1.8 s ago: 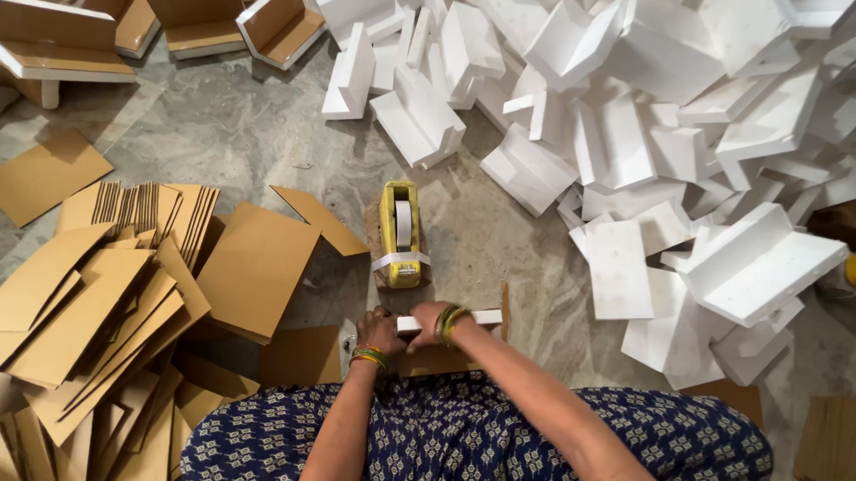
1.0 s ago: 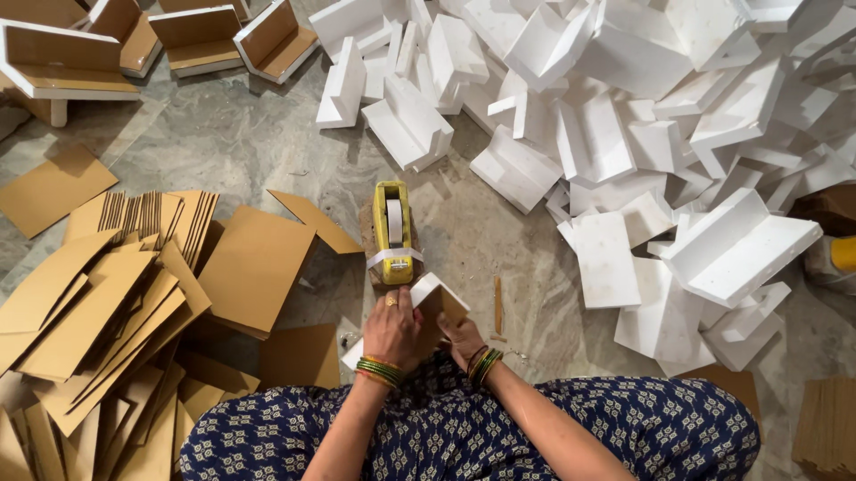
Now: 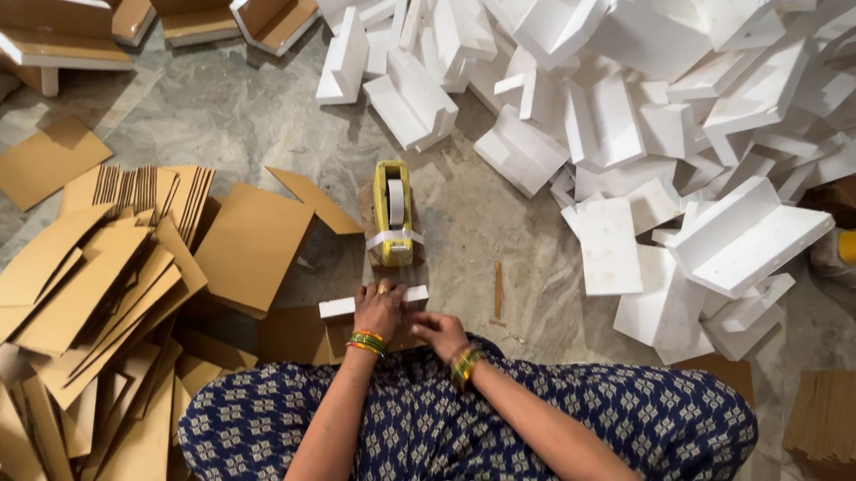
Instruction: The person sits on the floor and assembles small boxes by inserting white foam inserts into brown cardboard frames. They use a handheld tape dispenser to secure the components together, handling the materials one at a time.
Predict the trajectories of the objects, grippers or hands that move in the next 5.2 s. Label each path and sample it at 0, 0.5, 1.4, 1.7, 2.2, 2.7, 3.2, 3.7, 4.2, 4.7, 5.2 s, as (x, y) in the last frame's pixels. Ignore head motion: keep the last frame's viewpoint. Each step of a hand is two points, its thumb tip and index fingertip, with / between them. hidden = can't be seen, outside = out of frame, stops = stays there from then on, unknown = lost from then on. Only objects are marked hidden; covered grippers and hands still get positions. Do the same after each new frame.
white foam corner with brown cardboard: (374, 318) (375, 321) (379, 316) (372, 315) (424, 313) (426, 317) (441, 315) (438, 309) (439, 314) (437, 314) (431, 320)
left hand: (401, 304)/(404, 287) (407, 307)/(400, 287) (409, 312)/(404, 287) (397, 309)/(391, 289) (380, 307)/(381, 284) (390, 311)/(393, 293) (390, 313)/(394, 293) (392, 316)/(391, 288) (390, 316)/(391, 294) (398, 315)/(394, 294) (405, 314)/(397, 295)
right hand: (415, 329)/(416, 320) (415, 318)/(431, 307) (419, 298)/(419, 294) (420, 315)/(413, 288) (458, 300)/(457, 283) (397, 233)/(402, 236) (404, 335)/(404, 328) (402, 324)/(407, 316) (396, 268)/(397, 271) (406, 278)/(413, 271) (447, 312)/(444, 292)

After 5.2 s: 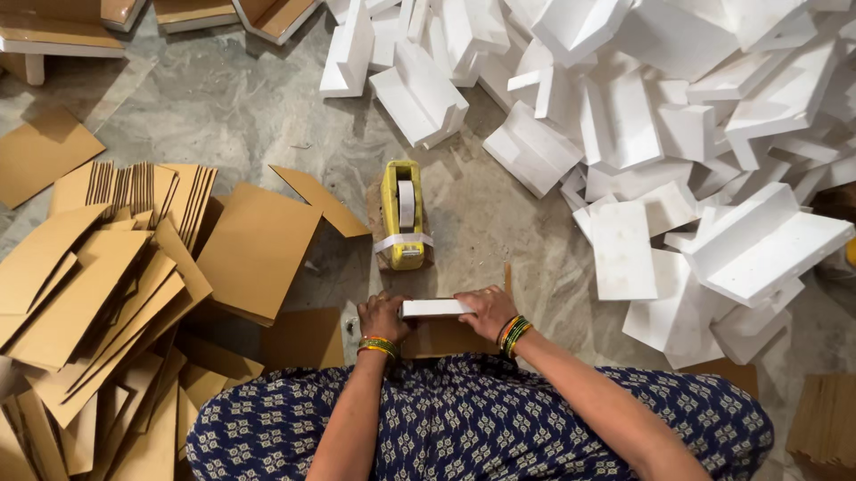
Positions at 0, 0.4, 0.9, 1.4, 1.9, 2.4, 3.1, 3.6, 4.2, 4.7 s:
white foam corner with brown cardboard: (441, 323) (540, 331) hidden hidden hidden hidden hidden hidden hidden hidden
white L-shaped foam insert: (619, 120) (619, 120) (619, 120) (619, 120) (604, 116) (434, 345) (435, 396) stops
white L-shaped foam insert: (531, 148) (531, 148) (531, 148) (525, 135) (491, 223) stops
brown cardboard sheet: (258, 250) (258, 250) (263, 237) (262, 228) (262, 230) (255, 239) (254, 242) (361, 300) (374, 334) (364, 328)
left hand: (415, 317)/(407, 298) (392, 326)/(371, 307) (306, 279)/(271, 260) (307, 262)/(278, 254) (312, 255)/(281, 252) (315, 242)/(284, 236) (264, 216)/(254, 208) (282, 285)/(307, 275) (323, 309)/(369, 278) (351, 322)/(325, 250)
right hand: (457, 316)/(455, 295) (492, 258)/(497, 247) (355, 124)/(345, 119) (510, 173)/(506, 148) (529, 137)/(553, 99) (480, 301)/(500, 270) (460, 329)/(470, 319) (407, 309)/(416, 272) (383, 363)/(396, 296) (380, 376)/(372, 313)

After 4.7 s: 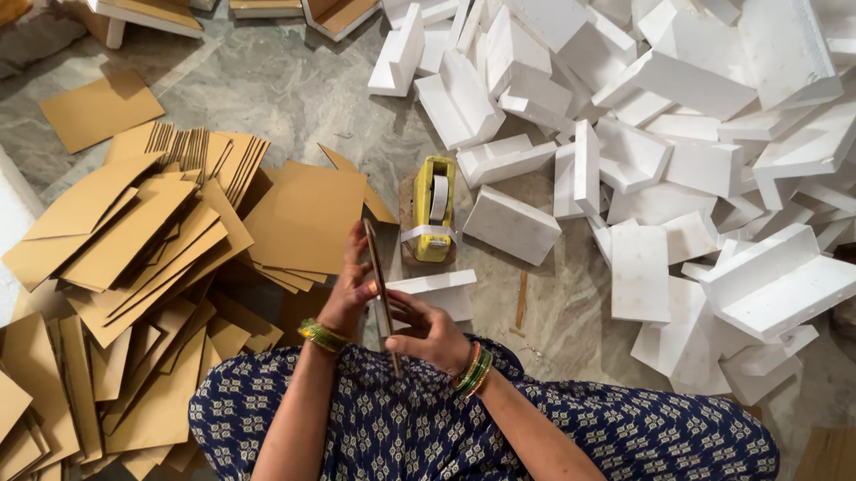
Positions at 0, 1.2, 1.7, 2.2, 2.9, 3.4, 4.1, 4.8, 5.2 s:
white L-shaped foam insert: (439, 291) (439, 291) (439, 291) (426, 283) (416, 276) (415, 278) (424, 281) (423, 289) (423, 292)
brown cardboard sheet: (383, 297) (447, 263) (459, 267) (435, 311) (419, 300) (419, 303) (422, 309) (415, 316) (409, 318)
creased brown cardboard sheet: hidden (283, 243) (332, 228) stops
left hand: (374, 286)/(355, 223) (301, 286)/(320, 278) (434, 339)/(427, 301) (399, 327)/(397, 310) (392, 317)/(372, 309) (387, 296)/(369, 277) (390, 295)/(388, 282) (385, 296)/(386, 284) (204, 278)/(199, 274)
right hand: (392, 342)/(391, 287) (475, 280)/(478, 259) (459, 294)/(458, 268) (474, 306)/(476, 281) (452, 294)/(471, 275) (448, 279)/(456, 258) (442, 302)/(469, 265) (436, 293)/(430, 278) (437, 294)/(433, 285)

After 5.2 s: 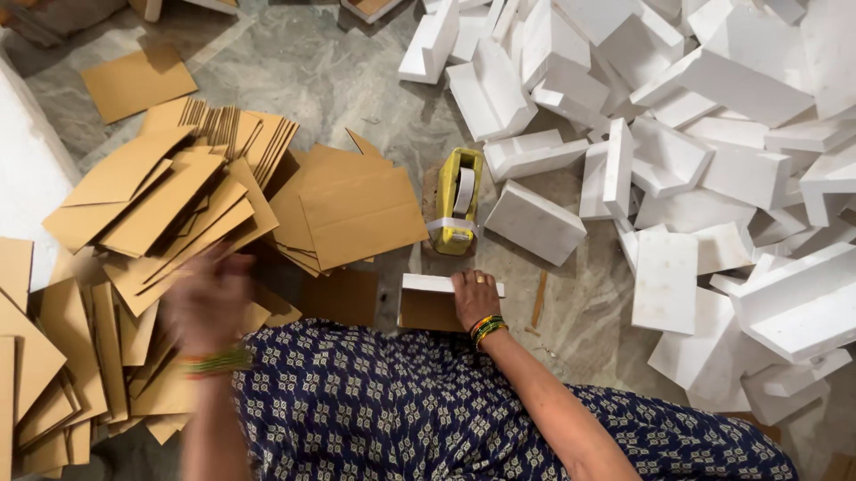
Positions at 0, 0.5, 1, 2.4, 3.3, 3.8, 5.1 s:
left hand: (238, 259)/(233, 254) (89, 286)/(33, 298) (90, 381)/(17, 408) (121, 283)/(76, 268) (162, 161)/(128, 179) (172, 207)/(140, 208) (161, 178)/(141, 173)

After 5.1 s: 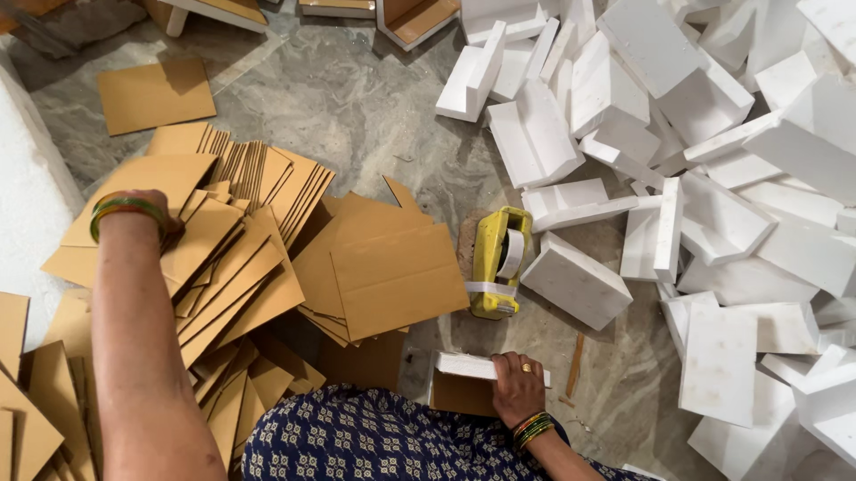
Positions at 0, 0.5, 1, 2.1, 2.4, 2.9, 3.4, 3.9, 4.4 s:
white L-shaped foam insert: (484, 370) (486, 372) (489, 353) (518, 366) (525, 389) (506, 379) (491, 385) (487, 386) (482, 385)
brown cardboard sheet: (464, 394) (465, 398) (488, 393) (526, 409) (533, 434) (500, 418) (484, 423) (480, 422) (470, 421)
large creased brown cardboard sheet: (134, 207) (120, 162) (387, 306) (525, 336) (540, 360) (496, 348) (488, 353) (483, 350) (478, 347)
left hand: (175, 226)/(153, 218) (89, 181)/(77, 169) (315, 289)/(319, 293) (467, 373)/(472, 349) (469, 402)/(477, 370) (437, 357)/(449, 351) (419, 343)/(436, 339) (433, 354)/(438, 339) (423, 337)/(436, 342)
right hand: (498, 375)/(493, 358) (496, 379)/(495, 363) (520, 378)/(536, 356) (546, 393)/(560, 357) (556, 409)/(566, 376) (525, 396)/(524, 368) (518, 394)/(502, 374) (515, 395)/(500, 374) (507, 388)/(493, 378)

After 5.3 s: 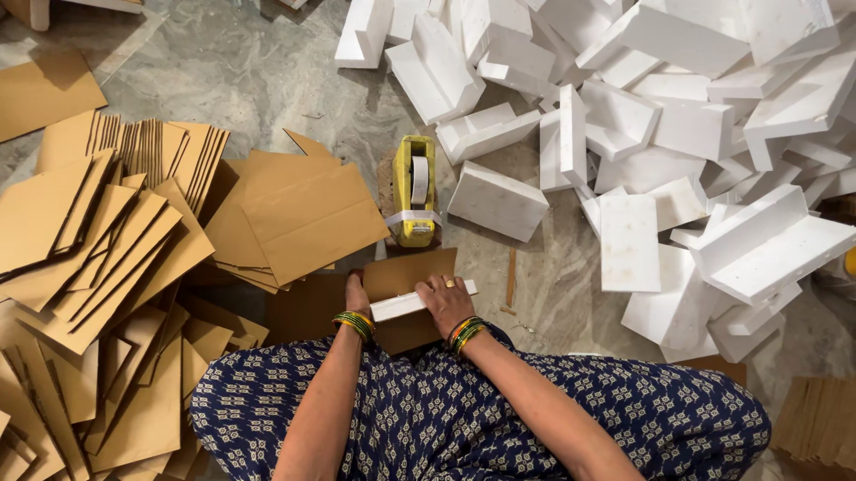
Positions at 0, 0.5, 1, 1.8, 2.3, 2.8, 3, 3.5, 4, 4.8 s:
white L-shaped foam insert: (417, 302) (418, 300) (425, 249) (420, 266) (428, 275) (437, 254) (413, 268) (404, 270) (405, 263) (409, 270)
brown cardboard sheet: (408, 331) (408, 330) (434, 281) (426, 297) (438, 312) (437, 290) (421, 301) (406, 298) (410, 290) (406, 299)
large creased brown cardboard sheet: (408, 273) (408, 282) (392, 262) hidden hidden hidden hidden hidden hidden hidden
left hand: (357, 266)/(371, 267) (365, 271)/(377, 277) (378, 268)/(394, 269) (408, 312)/(384, 315) (406, 300)/(401, 280) (397, 284)/(396, 265) (382, 275)/(381, 265) (388, 275)/(371, 256) (387, 255)/(370, 254) (383, 262)/(377, 264)
right hand: (435, 297)/(422, 288) (442, 295)/(428, 268) (462, 276)/(455, 253) (436, 284)/(438, 253) (449, 295)/(449, 256) (460, 282)/(463, 259) (440, 282)/(446, 262) (425, 280)/(434, 264) (442, 270)/(446, 245) (459, 255)/(441, 252)

